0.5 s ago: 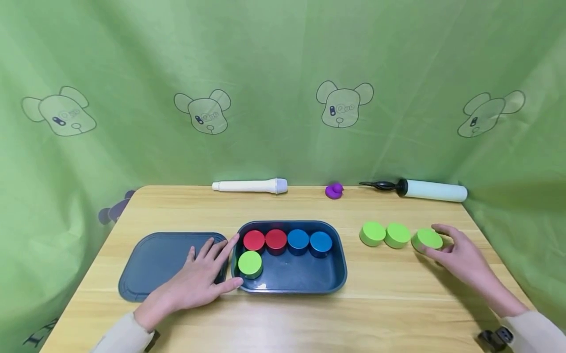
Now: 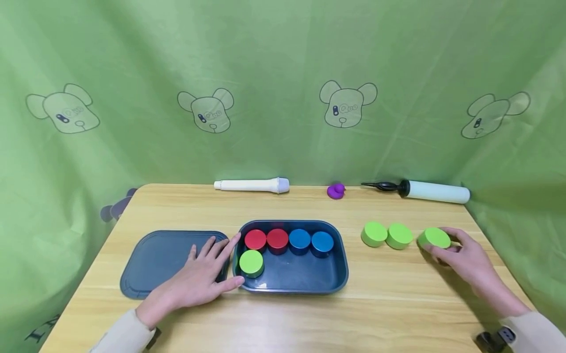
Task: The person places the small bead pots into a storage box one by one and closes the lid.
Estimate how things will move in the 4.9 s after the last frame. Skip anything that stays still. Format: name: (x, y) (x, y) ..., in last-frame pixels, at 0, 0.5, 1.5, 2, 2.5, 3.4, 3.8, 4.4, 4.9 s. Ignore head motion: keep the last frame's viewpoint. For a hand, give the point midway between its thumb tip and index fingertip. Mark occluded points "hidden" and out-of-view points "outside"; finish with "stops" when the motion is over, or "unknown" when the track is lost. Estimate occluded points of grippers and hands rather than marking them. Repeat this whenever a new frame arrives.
green round bead pot: (434, 240) (436, 233) (372, 236) (316, 253) (284, 264) (274, 262) stops
right hand: (445, 236) (445, 228) (385, 234) (329, 250) (298, 262) (295, 261) (299, 258) (329, 249) (373, 237)

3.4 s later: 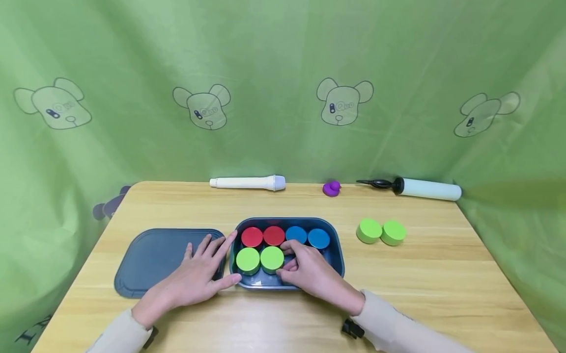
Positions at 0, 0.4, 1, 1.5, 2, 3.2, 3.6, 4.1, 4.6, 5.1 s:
green round bead pot: (394, 232) (394, 232) (394, 232) (394, 232) (394, 232) (402, 232) (391, 230) (365, 233) (326, 248) (303, 256)
right hand: (292, 258) (296, 255) (326, 246) (369, 234) (403, 232) (413, 228) (402, 226) (374, 231) (336, 247) (315, 255)

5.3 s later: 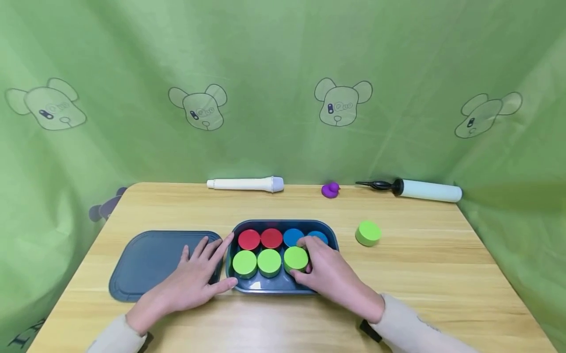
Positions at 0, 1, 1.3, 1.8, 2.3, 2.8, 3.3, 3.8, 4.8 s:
green round bead pot: (368, 233) (368, 233) (368, 233) (368, 233) (368, 233) (367, 233) (360, 234) (334, 250) (319, 265)
right hand: (307, 258) (319, 259) (334, 249) (371, 231) (384, 230) (380, 232) (373, 232) (348, 249) (332, 265)

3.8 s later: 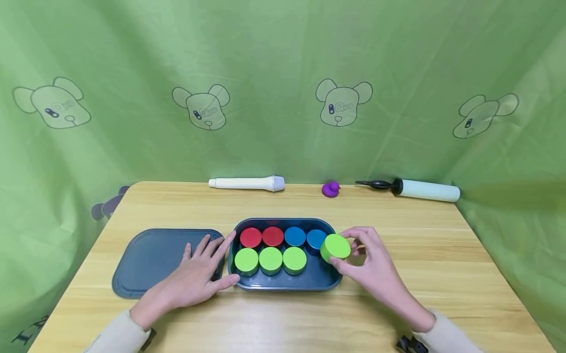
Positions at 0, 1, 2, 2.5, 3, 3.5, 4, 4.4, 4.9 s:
green round bead pot: (335, 248) (319, 262) stops
dark blue storage box lid: (169, 263) (169, 263) (169, 263) (169, 263) (169, 263) (169, 263) (168, 256) (167, 249) (164, 239)
right hand: (348, 247) (333, 263) (337, 250) stops

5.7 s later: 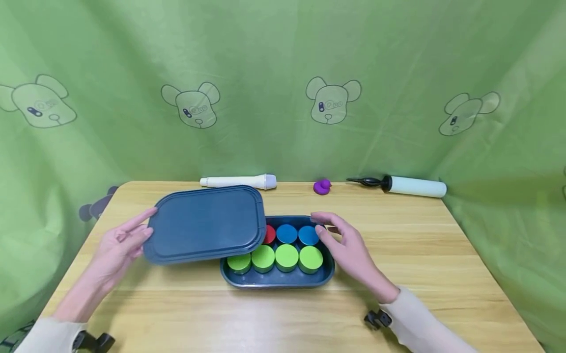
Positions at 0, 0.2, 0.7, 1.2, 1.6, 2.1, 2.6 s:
dark blue storage box lid: (206, 224) (224, 223) (253, 224) (275, 230) (275, 222) (275, 232) (275, 246)
left hand: (170, 218) (188, 214) (218, 211) (236, 220) (236, 227) (230, 225) (244, 237)
right hand: (327, 219) (324, 214) (318, 218) (340, 222) (345, 217) (348, 228) (335, 233)

